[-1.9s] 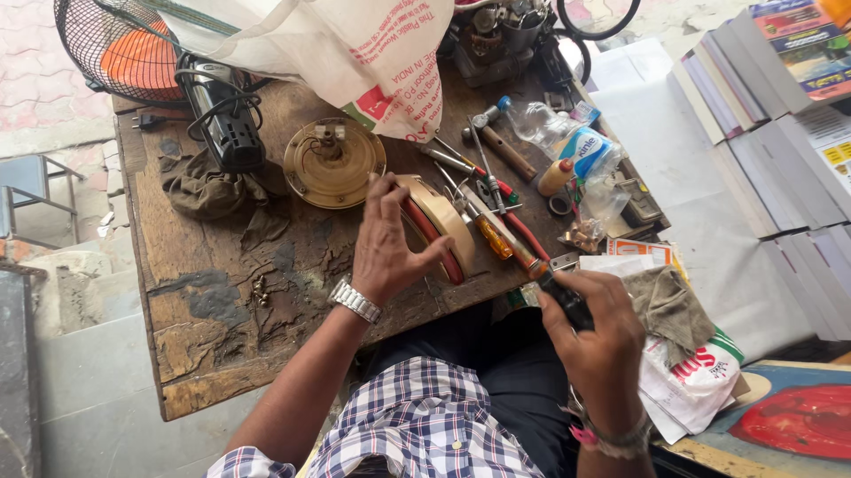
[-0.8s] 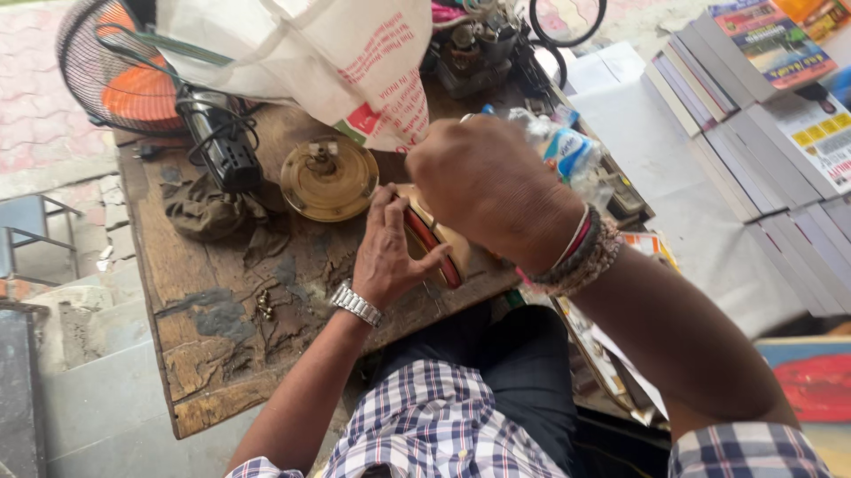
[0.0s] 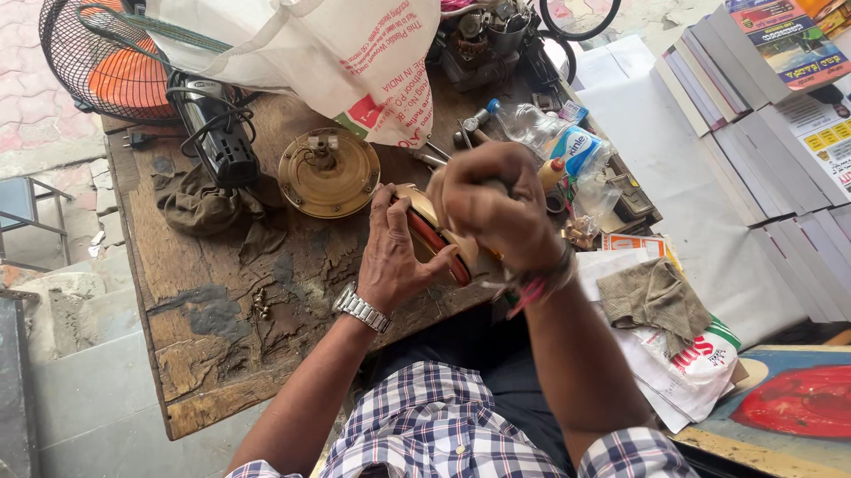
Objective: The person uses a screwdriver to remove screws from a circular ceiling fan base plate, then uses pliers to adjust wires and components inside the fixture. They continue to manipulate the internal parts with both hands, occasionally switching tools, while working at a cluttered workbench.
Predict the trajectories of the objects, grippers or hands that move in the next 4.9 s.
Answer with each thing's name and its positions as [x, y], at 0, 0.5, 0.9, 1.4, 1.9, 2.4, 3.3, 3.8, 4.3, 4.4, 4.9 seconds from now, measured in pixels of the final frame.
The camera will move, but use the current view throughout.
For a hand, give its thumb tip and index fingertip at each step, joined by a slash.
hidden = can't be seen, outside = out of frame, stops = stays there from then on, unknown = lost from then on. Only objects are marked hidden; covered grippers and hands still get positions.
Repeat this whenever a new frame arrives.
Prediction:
gold fan motor housing with red rim: [436, 236] [436, 240] [435, 231] [435, 224] [428, 228] [428, 235] [398, 245] [403, 248] stops
black-handled screwdriver: [489, 193] [493, 213] [492, 248] [527, 230] [542, 220] [508, 230] [455, 342] [561, 305] [538, 217] [532, 209] [533, 211]
left hand: [452, 252]/[405, 197] [452, 253]/[403, 198] [450, 250]/[395, 182] [460, 252]/[399, 177] [444, 258]/[382, 184] [451, 247]/[407, 178] [424, 338]/[421, 284] [409, 253]/[366, 204] [391, 274]/[345, 251] [393, 277]/[338, 248] [390, 277]/[342, 256]
right hand: [456, 200]/[466, 220] [452, 218]/[457, 229] [502, 190]/[488, 210] [498, 214]/[490, 228] [520, 244]/[524, 248] [563, 180]/[537, 209] [471, 364]/[475, 344] [560, 330]/[561, 316] [542, 248]/[552, 227] [533, 234]/[536, 217] [514, 197]/[518, 188]

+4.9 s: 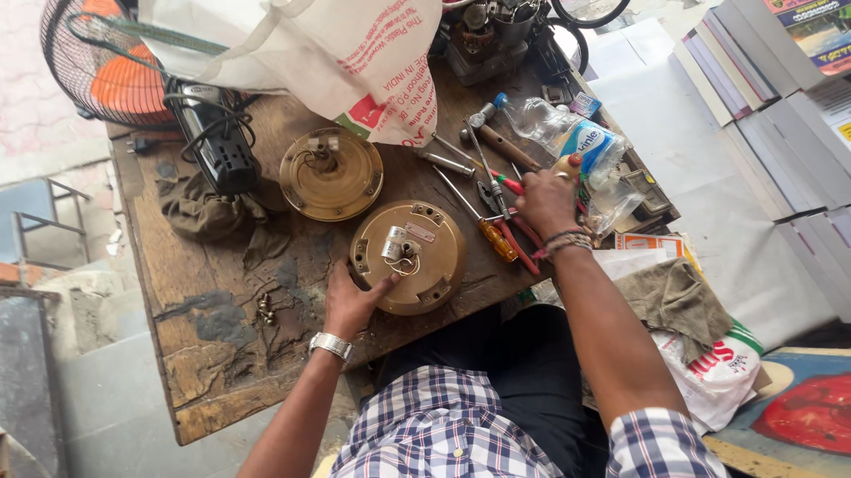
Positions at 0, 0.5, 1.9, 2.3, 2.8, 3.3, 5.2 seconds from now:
gold fan motor housing with red rim: [407, 256] [409, 257] [459, 239] [457, 241] [460, 238] [460, 239] [472, 259]
red and green handled screwdriver: [489, 173] [585, 210] [536, 354] [516, 294] [588, 213] [516, 157] [463, 119]
left hand: [395, 280]/[347, 259] [394, 261]/[372, 263] [463, 263]/[437, 176] [457, 268]/[432, 177] [465, 262]/[432, 171] [465, 267]/[430, 174] [462, 191]/[463, 198]
right hand: [523, 196]/[526, 186] [590, 209]/[609, 199] [546, 357]/[537, 346] [523, 297]/[524, 292] [571, 232]/[572, 228] [490, 162]/[495, 150] unknown

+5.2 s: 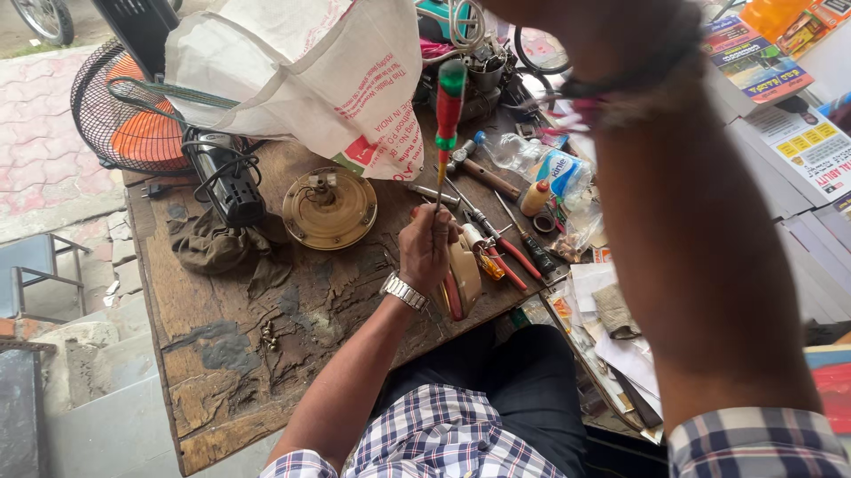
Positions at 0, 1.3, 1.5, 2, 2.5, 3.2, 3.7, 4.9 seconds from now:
gold fan motor housing with red rim: [460, 272] [462, 254] [462, 252] [420, 270] [423, 261] [421, 252] stops
red and green handled screwdriver: [444, 149] hidden hidden [516, 376] [497, 374] [489, 365] [509, 357] [548, 287]
left hand: [447, 212]/[449, 219] [435, 270]/[430, 237] [437, 298]/[439, 258] [450, 324]/[462, 280] [422, 266]/[384, 220] [425, 260]/[387, 230] [430, 260]/[390, 224] [434, 259]/[385, 225]

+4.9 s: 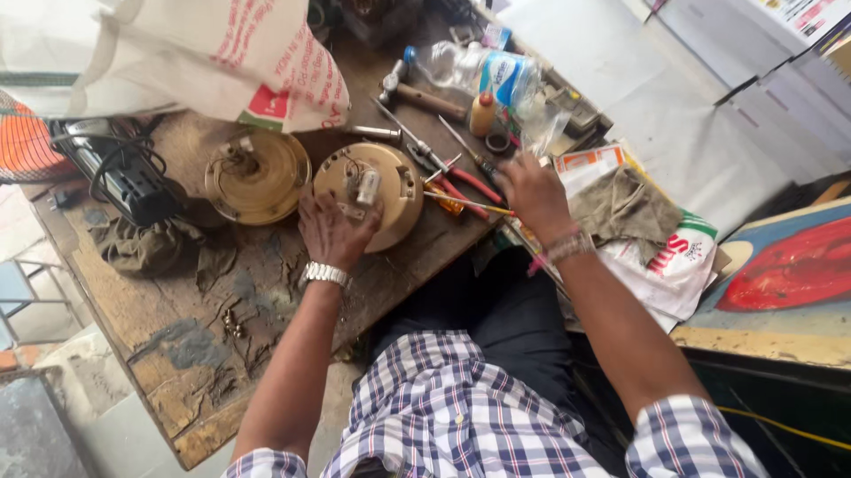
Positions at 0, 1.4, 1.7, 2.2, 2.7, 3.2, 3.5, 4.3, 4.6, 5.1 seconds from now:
black-handled screwdriver: [480, 162] [458, 285] [455, 284] [444, 295] [454, 288] [434, 299] [428, 303] [412, 309] [420, 303] [429, 283]
left hand: [383, 208]/[322, 182] [389, 210]/[337, 157] [391, 212]/[338, 156] [392, 210]/[342, 153] [391, 209]/[340, 155] [396, 204]/[337, 159] [397, 203]/[336, 157] [396, 202]/[339, 155] [393, 207]/[338, 158] [420, 286]/[413, 276]
right hand: [493, 187]/[496, 173] [461, 294]/[463, 284] [454, 291]/[462, 279] [448, 290]/[441, 304] [449, 296]/[456, 290] [435, 313]/[439, 296] [426, 314]/[433, 293] [421, 294]/[388, 308] [426, 301]/[406, 311] [446, 311]/[442, 292]

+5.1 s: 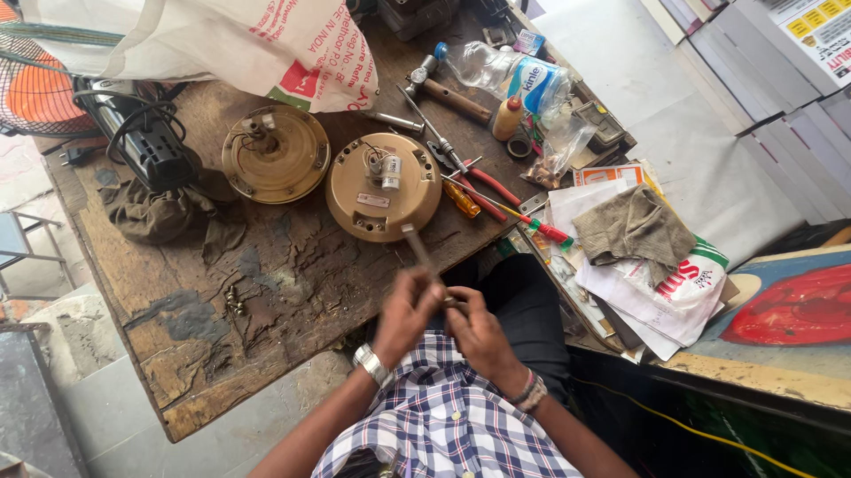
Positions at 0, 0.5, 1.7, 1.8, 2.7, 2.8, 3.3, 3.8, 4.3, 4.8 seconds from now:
gold fan motor housing with red rim: [383, 186] [383, 186] [383, 186] [383, 186] [370, 201] stops
black-handled screwdriver: [436, 281] [330, 299] [334, 295] [337, 296] [390, 301] [389, 305] [373, 307] [328, 306] [284, 295] [270, 280]
red and green handled screwdriver: [527, 220] [504, 207] [518, 220] [521, 223] [492, 232] [490, 234] [489, 274] [472, 298] [541, 239] [513, 245]
left hand: [427, 283]/[420, 273] [333, 295]/[333, 288] [340, 296]/[342, 288] [340, 295]/[341, 289] [393, 303]/[395, 295] [393, 307]/[393, 291] [375, 317]/[370, 293] [332, 311]/[329, 289] [322, 266]/[321, 259] [312, 249]/[313, 243]
right hand: [451, 311]/[448, 291] [492, 208]/[497, 186] [480, 209]/[480, 200] [482, 213]/[478, 204] [448, 240]/[450, 241] [444, 244]/[446, 245] [445, 269]/[444, 266] [460, 294]/[453, 281] [507, 229]/[508, 221] [479, 237]/[478, 232]

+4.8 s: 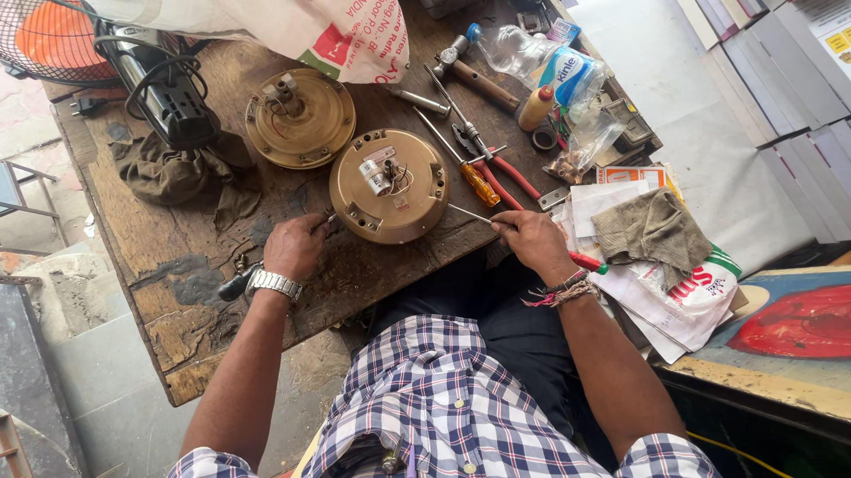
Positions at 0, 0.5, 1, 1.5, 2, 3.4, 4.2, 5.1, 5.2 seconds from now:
black-handled screwdriver: [282, 252] [285, 256] [302, 268] [315, 276] [312, 276] [313, 275] [304, 266] [306, 259] [307, 259]
red and green handled screwdriver: [528, 238] [517, 258] [444, 270] [518, 269] [513, 271] [524, 283] [503, 287] [502, 275] [496, 284]
left hand: [326, 224]/[327, 218] [333, 221]/[332, 220] [352, 232]/[350, 230] [356, 230]/[352, 228] [356, 229]/[353, 228] [357, 229]/[353, 230] [349, 221]/[346, 220] [350, 210]/[346, 205] [350, 211]/[346, 206]
right hand: [496, 226]/[495, 221] [486, 244]/[485, 238] [417, 271]/[413, 264] [488, 252]/[486, 245] [485, 254]/[483, 247] [529, 294]/[530, 281] [507, 297]/[509, 282] [504, 289]/[506, 274] [500, 290]/[496, 285]

